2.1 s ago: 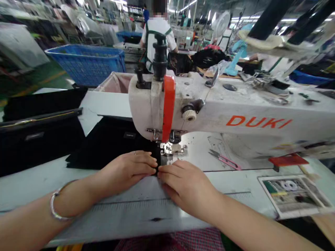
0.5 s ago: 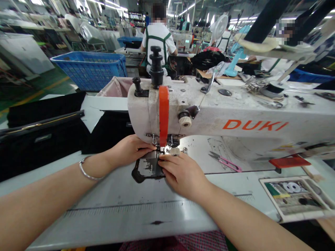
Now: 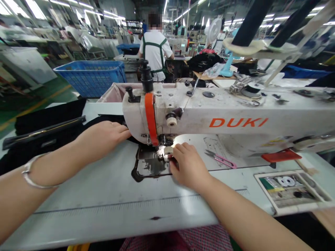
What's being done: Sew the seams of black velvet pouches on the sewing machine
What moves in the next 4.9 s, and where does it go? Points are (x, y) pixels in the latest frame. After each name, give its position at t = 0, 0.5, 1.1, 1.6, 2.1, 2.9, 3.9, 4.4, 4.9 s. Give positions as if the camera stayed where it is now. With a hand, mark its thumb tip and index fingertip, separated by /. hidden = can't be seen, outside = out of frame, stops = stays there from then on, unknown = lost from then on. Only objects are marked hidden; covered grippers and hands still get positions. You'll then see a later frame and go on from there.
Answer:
black velvet zip pouch: (107, 125) (127, 213) (132, 205) (126, 210) (121, 210) (122, 211) (122, 214) (122, 194) (128, 173)
left hand: (120, 136)/(133, 137) (140, 208)/(145, 208) (148, 170)/(160, 161) unknown
right hand: (172, 161)/(171, 160) (165, 170)/(159, 170) (165, 176)/(161, 178) (155, 240)/(158, 242) outside outside outside outside/(151, 248) (161, 213)/(153, 212)

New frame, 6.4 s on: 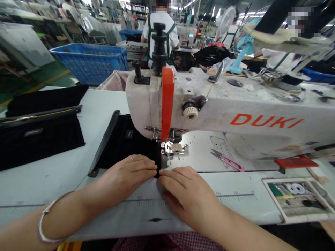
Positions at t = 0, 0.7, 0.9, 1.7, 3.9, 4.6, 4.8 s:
black velvet zip pouch: (128, 145) (125, 125) (124, 124) (122, 122) (117, 184) (117, 191) (116, 179)
left hand: (147, 175)/(158, 175) (151, 146)/(158, 147) (151, 144)/(157, 145) (145, 145)/(157, 143) (136, 190)/(144, 184) (148, 165)/(159, 154) (149, 196)/(162, 178)
right hand: (164, 191)/(157, 184) (164, 170)/(158, 163) (164, 169)/(158, 163) (183, 139)/(181, 140) (176, 153)/(176, 152) (166, 173)/(159, 173) (173, 196)/(172, 205)

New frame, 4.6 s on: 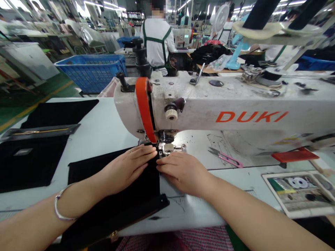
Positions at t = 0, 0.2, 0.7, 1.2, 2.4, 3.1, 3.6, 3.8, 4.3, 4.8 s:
black velvet zip pouch: (118, 192) (116, 181) (116, 191) (118, 174) (122, 135) (120, 140) stops
left hand: (147, 166)/(158, 155) (148, 196)/(160, 178) (153, 221)/(162, 196) (153, 194)/(161, 180) (148, 157)/(152, 158) (153, 158)/(156, 156) (152, 157)/(156, 158) (152, 156)/(156, 157) (152, 150)/(156, 152) (152, 150)/(155, 153)
right hand: (164, 173)/(157, 173) (171, 195)/(171, 204) (176, 199)/(170, 212) (170, 176)/(157, 174) (168, 152)/(173, 155) (164, 161)/(162, 156) (163, 162)/(162, 162) (164, 160)/(162, 161) (167, 157)/(162, 156) (166, 157)/(161, 155)

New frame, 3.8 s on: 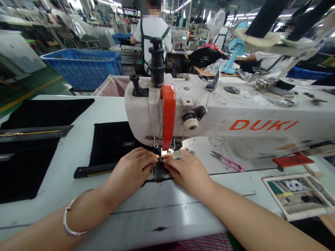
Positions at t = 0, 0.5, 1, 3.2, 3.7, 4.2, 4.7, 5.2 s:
black velvet zip pouch: (32, 140) (32, 140) (32, 140) (32, 140) (32, 140) (32, 140) (35, 157) (90, 191)
left hand: (154, 161)/(158, 162) (154, 154)/(157, 157) (154, 154)/(157, 157) unknown
right hand: (166, 165)/(164, 166) (169, 162)/(163, 160) (169, 161)/(163, 160) (218, 153)/(209, 146) (266, 88)/(257, 94) (264, 82)/(256, 84) (180, 224)/(172, 225) (134, 234)/(124, 226)

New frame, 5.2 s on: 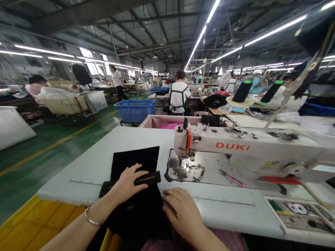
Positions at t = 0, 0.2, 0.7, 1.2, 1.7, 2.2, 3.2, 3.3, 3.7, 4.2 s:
black velvet zip pouch: (133, 187) (134, 194) (150, 208) (156, 212) (154, 208) (158, 205) (154, 213) (155, 213) (142, 222) (142, 194)
left hand: (146, 184)/(148, 173) (146, 186)/(149, 186) (148, 197)/(151, 188) (148, 200)/(147, 197) (143, 199)/(145, 198) (146, 201)/(146, 197) (145, 204)/(143, 195) (147, 204)/(145, 196) (146, 198)/(146, 183) (167, 167)/(168, 162)
right hand: (165, 208)/(161, 200) (163, 205)/(162, 196) (167, 205)/(167, 206) (170, 208)/(169, 211) (169, 205)/(167, 204) (173, 204)/(174, 212) (166, 209)/(167, 209) (168, 208)/(169, 210) (162, 223)/(158, 231) (167, 187)/(168, 188)

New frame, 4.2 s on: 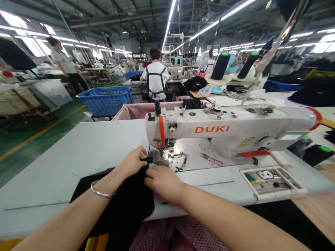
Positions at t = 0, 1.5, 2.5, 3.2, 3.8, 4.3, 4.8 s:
black velvet zip pouch: (115, 202) (129, 169) (133, 167) stops
left hand: (148, 161)/(148, 155) (159, 160)/(163, 157) (141, 193)/(149, 177) (152, 183)/(156, 177) (149, 183)/(158, 178) (149, 183)/(155, 177) (150, 190)/(163, 183)
right hand: (148, 184)/(150, 184) (164, 170)/(160, 171) (163, 192)/(160, 187) (171, 177)/(176, 178) (168, 197)/(166, 199) (172, 192)/(166, 194) (170, 193)/(166, 197)

